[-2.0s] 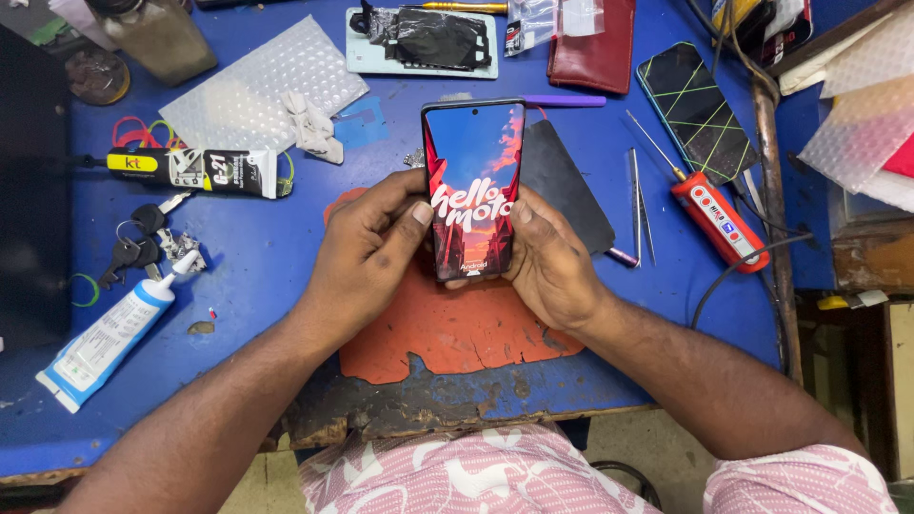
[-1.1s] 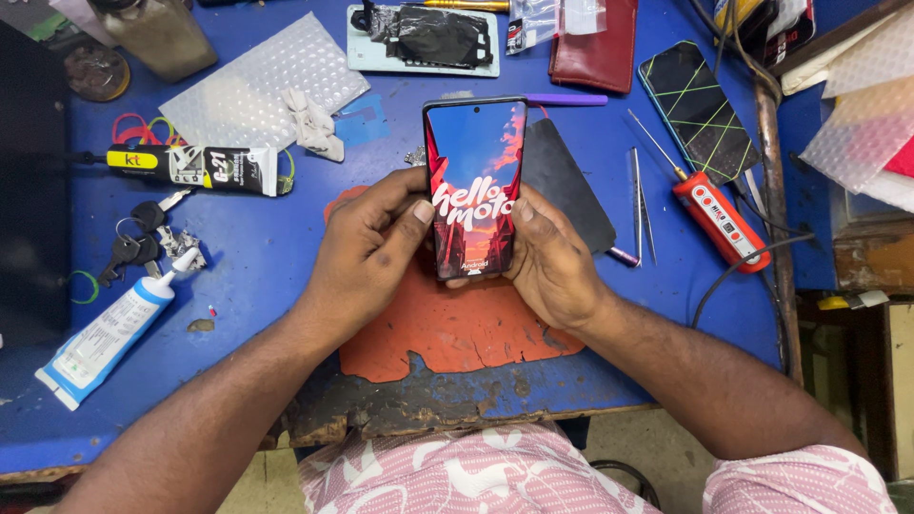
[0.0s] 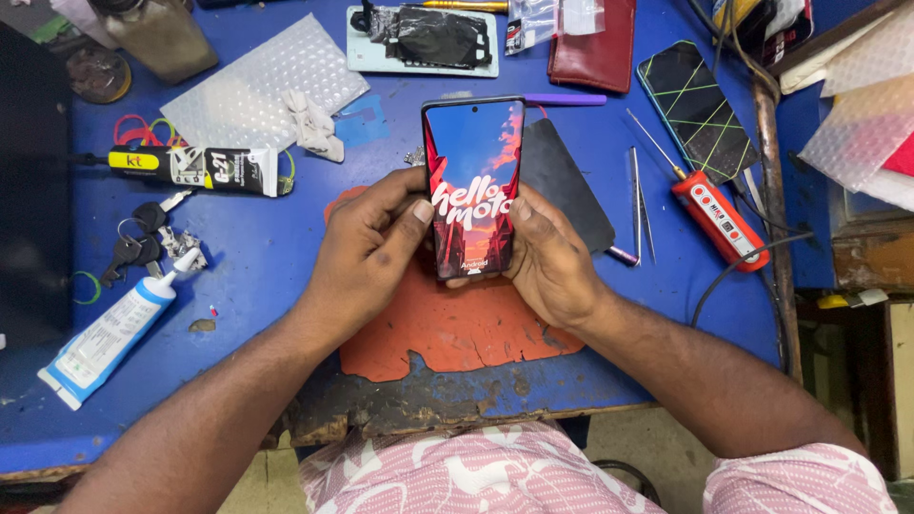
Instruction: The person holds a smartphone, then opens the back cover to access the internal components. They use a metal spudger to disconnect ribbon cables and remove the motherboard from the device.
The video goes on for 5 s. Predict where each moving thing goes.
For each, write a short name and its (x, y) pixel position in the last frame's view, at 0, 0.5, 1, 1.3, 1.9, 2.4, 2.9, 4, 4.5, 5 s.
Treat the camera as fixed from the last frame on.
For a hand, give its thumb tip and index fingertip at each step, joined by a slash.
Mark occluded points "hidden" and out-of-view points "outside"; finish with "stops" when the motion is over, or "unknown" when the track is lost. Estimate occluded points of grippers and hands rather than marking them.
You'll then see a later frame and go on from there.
left hand: (436, 193)/(455, 162) (427, 204)/(445, 176) (427, 204)/(445, 176) (427, 204)/(445, 177) (428, 202)/(444, 178) (426, 203)/(446, 178) (429, 203)/(446, 177) (427, 205)/(446, 179) (429, 202)/(447, 174) (442, 194)/(460, 165)

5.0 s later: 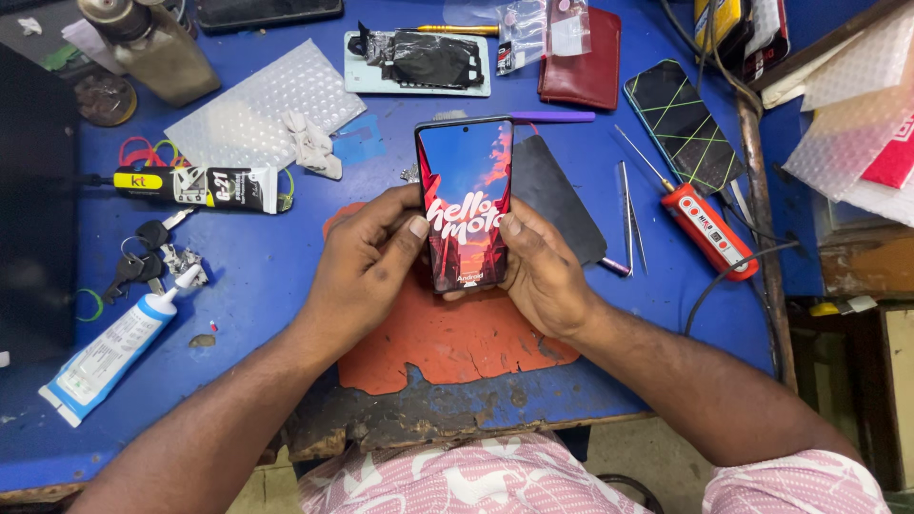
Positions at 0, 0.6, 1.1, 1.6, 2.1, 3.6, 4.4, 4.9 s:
left hand: (434, 209)/(452, 181) (433, 207)/(451, 180) (423, 220)/(439, 195) (420, 220)/(437, 192) (422, 220)/(438, 193) (429, 212)/(449, 186) stops

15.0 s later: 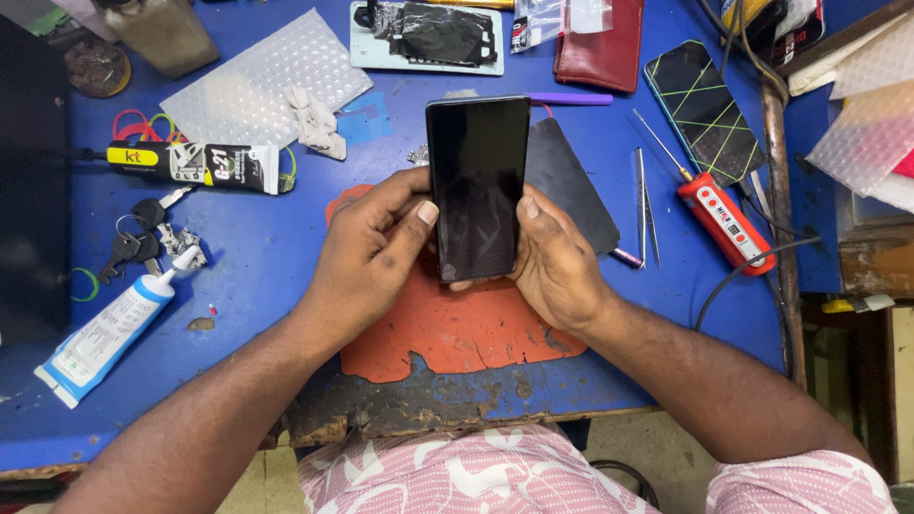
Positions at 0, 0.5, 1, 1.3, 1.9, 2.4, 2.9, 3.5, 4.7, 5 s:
smartphone with open back: (477, 190) (477, 189) (477, 190) (460, 174) (436, 232) (452, 246) (454, 249) (461, 251) (462, 252) (469, 247)
left hand: (429, 208)/(450, 180) (431, 208)/(448, 180) (432, 210)/(447, 182) (461, 244)/(404, 116) (446, 252)/(478, 214) (460, 262)/(477, 226) (464, 265)/(481, 229) (469, 270)/(487, 234) (486, 308)/(435, 170) (501, 325)/(433, 169)
right hand: (532, 198)/(469, 184) (546, 193)/(472, 181) (545, 194)/(470, 184) (515, 262)/(457, 198) (499, 227)/(495, 214) (499, 227)/(489, 215) (497, 226)/(492, 215) (503, 224)/(499, 220) (492, 244)/(485, 236) (507, 245)/(508, 236)

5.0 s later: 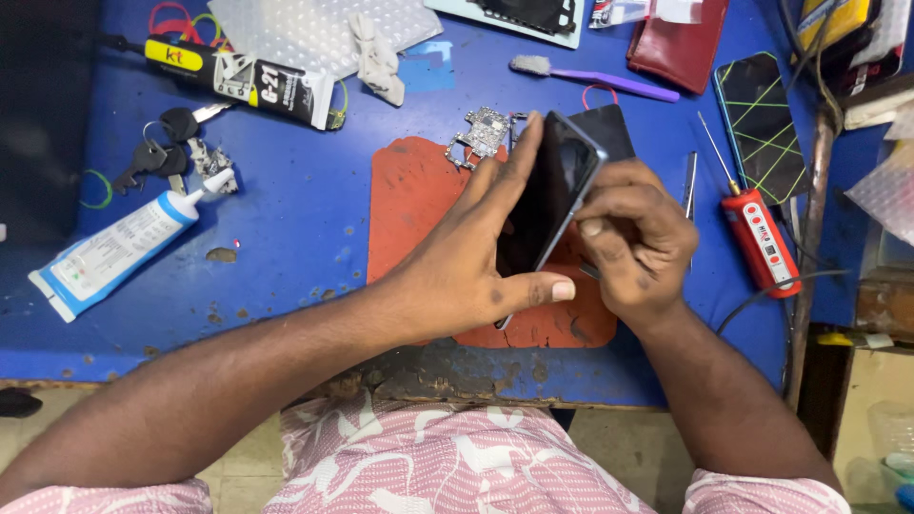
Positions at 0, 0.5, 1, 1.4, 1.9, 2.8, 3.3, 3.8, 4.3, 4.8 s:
smartphone with open back: (547, 214) (555, 228) (536, 224) (534, 231) (531, 237) (526, 237) (528, 230) (524, 242) stops
left hand: (572, 300)/(524, 123) (578, 307)/(556, 142) (543, 235)/(568, 209) (546, 244)/(562, 218) (549, 253)/(565, 213) (550, 251)/(565, 219) (542, 239)/(561, 211) (544, 246)/(556, 238) (544, 255)/(549, 253) (543, 252)/(548, 253)
right hand: (588, 220)/(587, 211) (580, 225)/(587, 222) (616, 175)/(619, 173) (589, 187)/(600, 174) (577, 184)/(592, 171) (576, 186)/(589, 180) (588, 180)/(591, 160) (597, 187)/(581, 166) (604, 200)/(587, 178) (610, 200)/(590, 184)

